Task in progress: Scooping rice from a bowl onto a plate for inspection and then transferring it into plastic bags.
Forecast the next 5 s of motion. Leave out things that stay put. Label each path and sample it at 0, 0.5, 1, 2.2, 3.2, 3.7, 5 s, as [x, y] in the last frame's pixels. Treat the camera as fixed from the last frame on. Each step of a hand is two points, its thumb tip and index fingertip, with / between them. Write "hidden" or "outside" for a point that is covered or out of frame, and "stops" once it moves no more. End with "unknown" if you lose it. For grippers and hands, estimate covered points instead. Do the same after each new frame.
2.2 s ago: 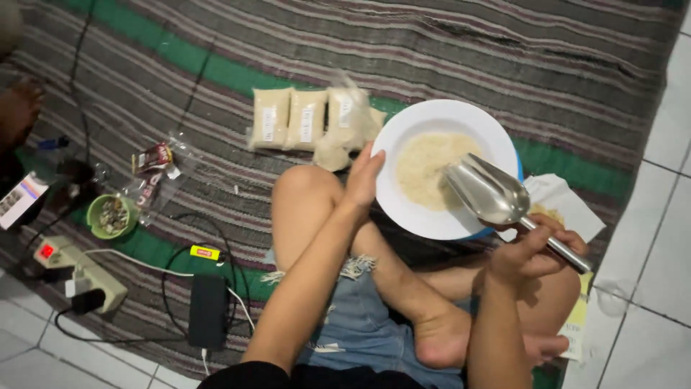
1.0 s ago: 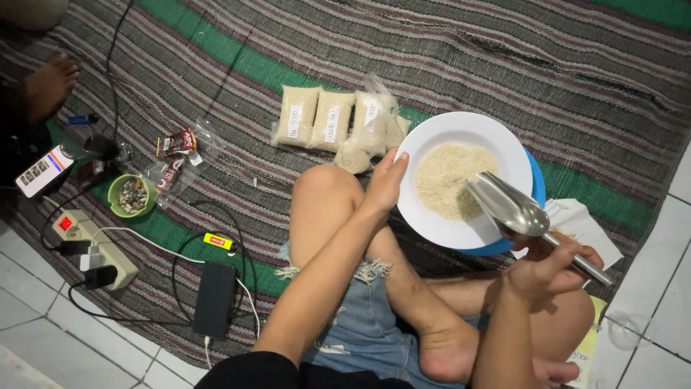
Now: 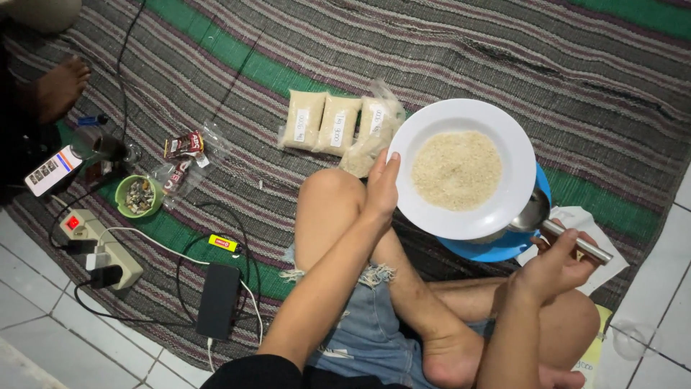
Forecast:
white plate of rice: [461, 170] [461, 168] [468, 184] [471, 207] [472, 222] [476, 199] [476, 210]
metal scoop: [543, 221] [525, 216] [527, 247] hidden [534, 264] hidden hidden
left hand: [394, 158]/[402, 145] [394, 156]/[401, 143] [405, 161]/[413, 156] [418, 173]/[431, 173] [427, 182]/[438, 184] [417, 171]/[430, 166] [426, 174]/[438, 175]
right hand: [574, 233]/[583, 232] [536, 218]/[543, 218] [532, 241]/[542, 234] [476, 244]/[475, 226] [463, 239]/[448, 218] [518, 214]/[498, 195] [502, 215]/[493, 191]

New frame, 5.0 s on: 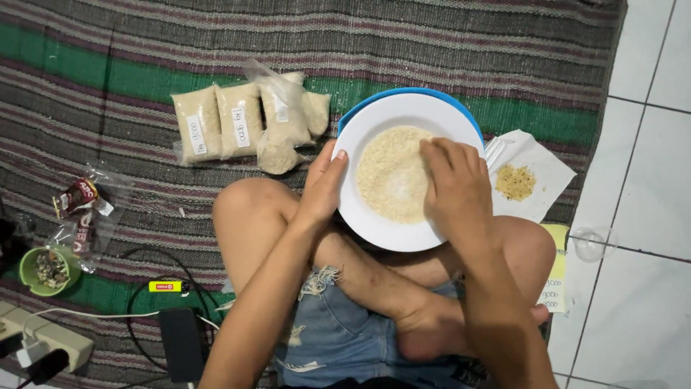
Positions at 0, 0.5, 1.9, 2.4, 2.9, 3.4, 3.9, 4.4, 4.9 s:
white plate of rice: [408, 172] [403, 159] [405, 151] [409, 163] [412, 174] [414, 177] stops
left hand: [342, 150]/[357, 144] [330, 146]/[344, 136] [333, 149]/[343, 136] [341, 154]/[351, 140] [348, 157]/[361, 147] stops
right hand: [436, 170]/[420, 146] [433, 194]/[407, 187] [462, 163]/[448, 147] [434, 169]/[426, 154] [429, 175]/[409, 163] [423, 174]/[402, 166] stops

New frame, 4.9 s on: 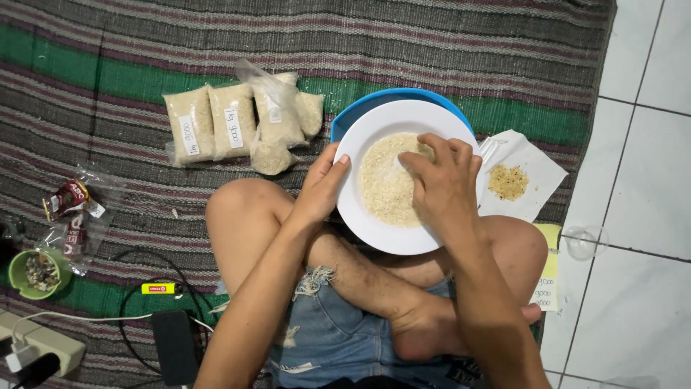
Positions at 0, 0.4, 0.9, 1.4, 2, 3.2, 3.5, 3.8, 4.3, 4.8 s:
white plate of rice: [409, 177] [410, 176] [408, 177] [410, 177] [408, 167] [406, 163] [401, 157] [398, 149] [399, 151] [391, 138]
left hand: [345, 157]/[357, 149] [345, 157]/[357, 148] [348, 158]/[359, 146] [346, 158]/[358, 148] [343, 157]/[353, 146] [342, 157]/[350, 143] [336, 155]/[345, 141] [330, 154]/[336, 139] [335, 153]/[339, 142] [328, 146]/[329, 129]
right hand: [420, 167]/[399, 163] [419, 167]/[399, 163] [401, 178]/[389, 177] [402, 181]/[386, 178] [382, 194]/[358, 185] [375, 196]/[355, 189] [360, 213]/[360, 202] [356, 217]/[364, 211] [356, 222]/[364, 225] [505, 222]/[509, 222]

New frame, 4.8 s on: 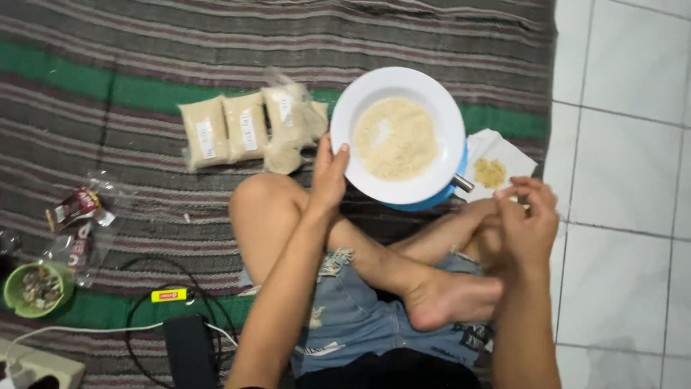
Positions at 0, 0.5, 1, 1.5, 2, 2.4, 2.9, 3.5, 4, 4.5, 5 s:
white plate of rice: [397, 135] [390, 133] [390, 131] [393, 134] [400, 138] [399, 149] [402, 158] [406, 157] [406, 165] [412, 179] [393, 141]
left hand: [344, 146]/[343, 132] [333, 145]/[335, 134] [334, 143]/[336, 133] [335, 145]/[336, 134] [342, 148]/[343, 133] [339, 142]/[346, 134] [339, 147]/[348, 140] [344, 152]/[350, 143] [346, 155]/[353, 148] [354, 158]/[364, 153] [331, 144]/[336, 132]
right hand: [499, 196]/[503, 196] [507, 177]/[511, 178] [509, 182]/[515, 181] [503, 183]/[512, 188] [522, 154]/[526, 149] [434, 152]/[419, 149] [404, 162]/[390, 152] [416, 166]/[397, 151] [401, 173]/[382, 162] [407, 168]/[386, 155] [456, 134]/[452, 122]

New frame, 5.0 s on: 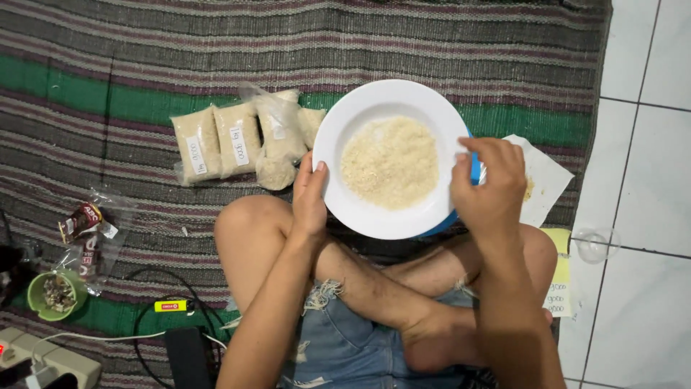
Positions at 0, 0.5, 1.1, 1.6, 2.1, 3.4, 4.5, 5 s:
white plate of rice: [392, 159] [385, 159] [390, 169] [381, 160] [397, 177] [395, 176] [403, 186] [400, 185]
left hand: [321, 164]/[329, 148] [313, 162]/[322, 149] [319, 164]/[331, 152] [309, 162]/[320, 152] [327, 166]/[340, 157] [326, 166]/[338, 159] [336, 171]/[349, 165] [335, 170]/[348, 163]
right hand: [465, 156]/[459, 143] [486, 137]/[487, 128] [500, 135]/[494, 125] [491, 137]/[481, 130] [385, 201]/[371, 194] [421, 168]/[423, 163] [400, 175]/[404, 173] [432, 172]/[418, 171]

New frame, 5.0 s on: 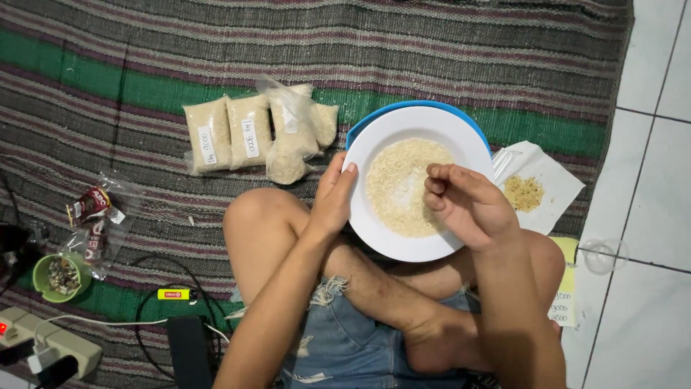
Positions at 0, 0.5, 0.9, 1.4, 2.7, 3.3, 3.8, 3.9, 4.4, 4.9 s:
white plate of rice: [418, 184] [402, 158] [405, 160] [410, 161] [411, 174] [407, 168] [398, 151] [406, 161] [392, 139] [381, 116]
metal scoop: [486, 206] [486, 206] [486, 206] [486, 206] [486, 206] [486, 206] [486, 206] [486, 206] [486, 206] [478, 156]
left hand: [352, 164]/[366, 158] [331, 159]/[339, 143] [335, 154]/[346, 147] [337, 155]/[347, 148] [340, 160]/[353, 151] [334, 158]/[348, 149] [325, 159]/[332, 145] [330, 162]/[340, 148] [323, 158]/[327, 144] [325, 159]/[320, 141]
right hand: [452, 172]/[438, 171] [566, 170]/[563, 176] [556, 182]/[560, 191] [550, 142]/[553, 148] [453, 172]/[463, 176] [464, 156]/[480, 156] [485, 146]/[503, 138] [489, 143]/[503, 138] [476, 205]/[503, 186] [483, 153]/[498, 147]

